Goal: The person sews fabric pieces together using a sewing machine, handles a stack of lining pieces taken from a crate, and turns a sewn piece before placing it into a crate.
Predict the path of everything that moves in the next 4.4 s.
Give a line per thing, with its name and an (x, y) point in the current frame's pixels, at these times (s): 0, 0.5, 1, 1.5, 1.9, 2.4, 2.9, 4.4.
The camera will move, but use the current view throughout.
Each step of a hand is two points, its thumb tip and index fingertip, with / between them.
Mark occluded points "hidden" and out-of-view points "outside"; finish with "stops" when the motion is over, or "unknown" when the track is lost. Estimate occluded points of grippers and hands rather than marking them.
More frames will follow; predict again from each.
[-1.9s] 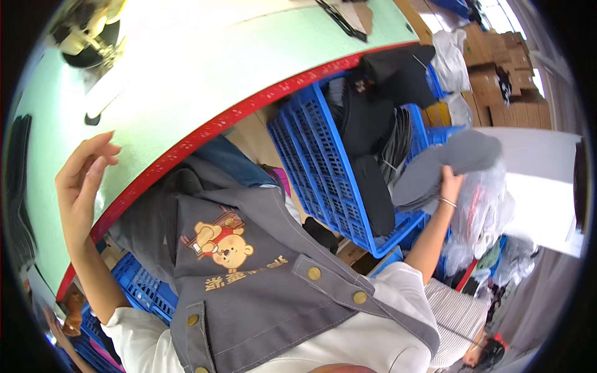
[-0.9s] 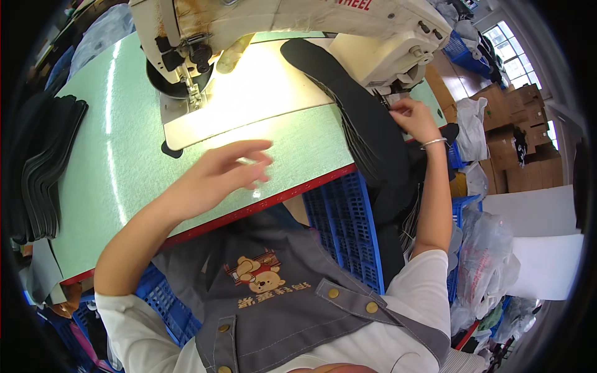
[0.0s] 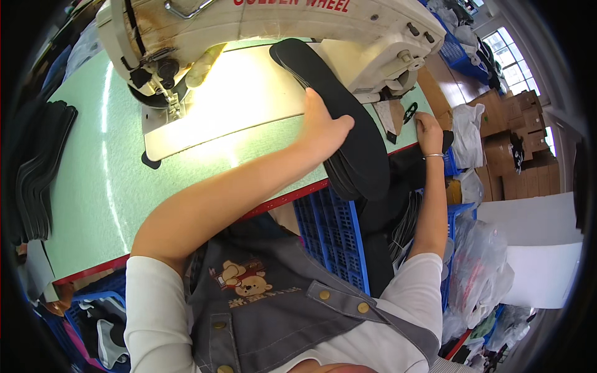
stack of dark insole-shaped lining pieces: (340, 117) (341, 114) (341, 114) (323, 107) (339, 110) (303, 97) (320, 107) (243, 142)
black thread snips: (409, 113) (384, 108) (349, 103) (303, 100) stops
left hand: (347, 118)/(309, 91) (164, 197)/(173, 173) (67, 220)/(67, 200) (125, 244)/(127, 221) (154, 227)/(163, 205) (120, 228)/(123, 207) (103, 247)/(102, 225) unknown
right hand: (419, 120)/(416, 114) (418, 115)/(411, 105) (403, 123)/(400, 103) (332, 123)/(335, 90) (355, 186)/(381, 161) (345, 126)/(354, 109) (304, 65)/(305, 54) (335, 60)/(318, 42)

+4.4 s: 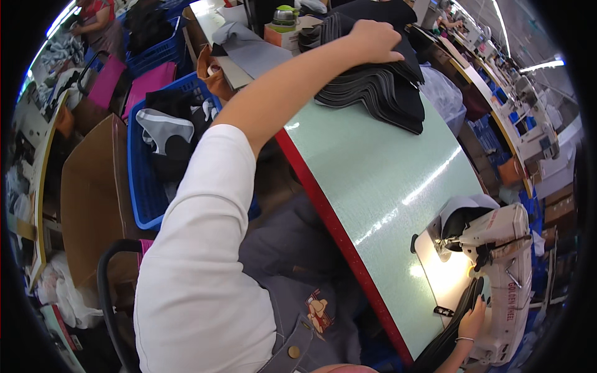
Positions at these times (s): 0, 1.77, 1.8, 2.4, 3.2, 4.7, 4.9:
single dark insole-shaped lining piece: hidden (443, 267) (442, 265) (436, 270) (444, 270) (446, 284) (446, 284)
grey sewn fabric piece: (250, 48) (262, 63) (258, 62) (240, 49) (277, 165) (222, 203) (228, 180)
left hand: (401, 62)/(389, 47) (242, 44)/(235, 23) (235, 47)/(226, 24) outside (299, 134)/(322, 123) (221, 192)/(224, 192) (228, 197)/(229, 199)
right hand: (471, 312)/(480, 295) (448, 279)/(450, 258) (447, 277)/(450, 257) (443, 280)/(446, 260) (445, 272)/(451, 255) (338, 279)/(333, 264) unknown

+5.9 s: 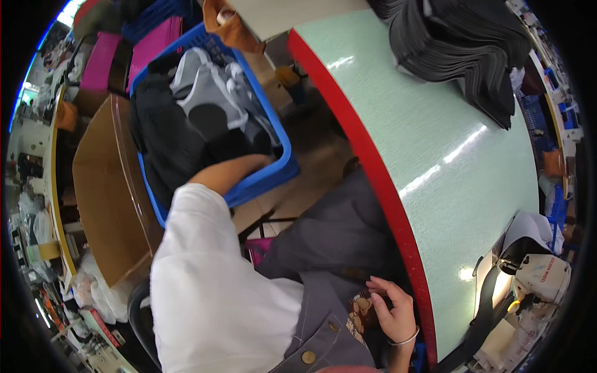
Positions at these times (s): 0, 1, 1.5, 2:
left hand: (281, 170)/(279, 171) (258, 158)/(264, 158) (279, 109)/(274, 125) (499, 188)/(509, 198)
right hand: (371, 297)/(372, 279) (374, 302)/(373, 285) (403, 328)/(405, 312) (466, 329)/(474, 322)

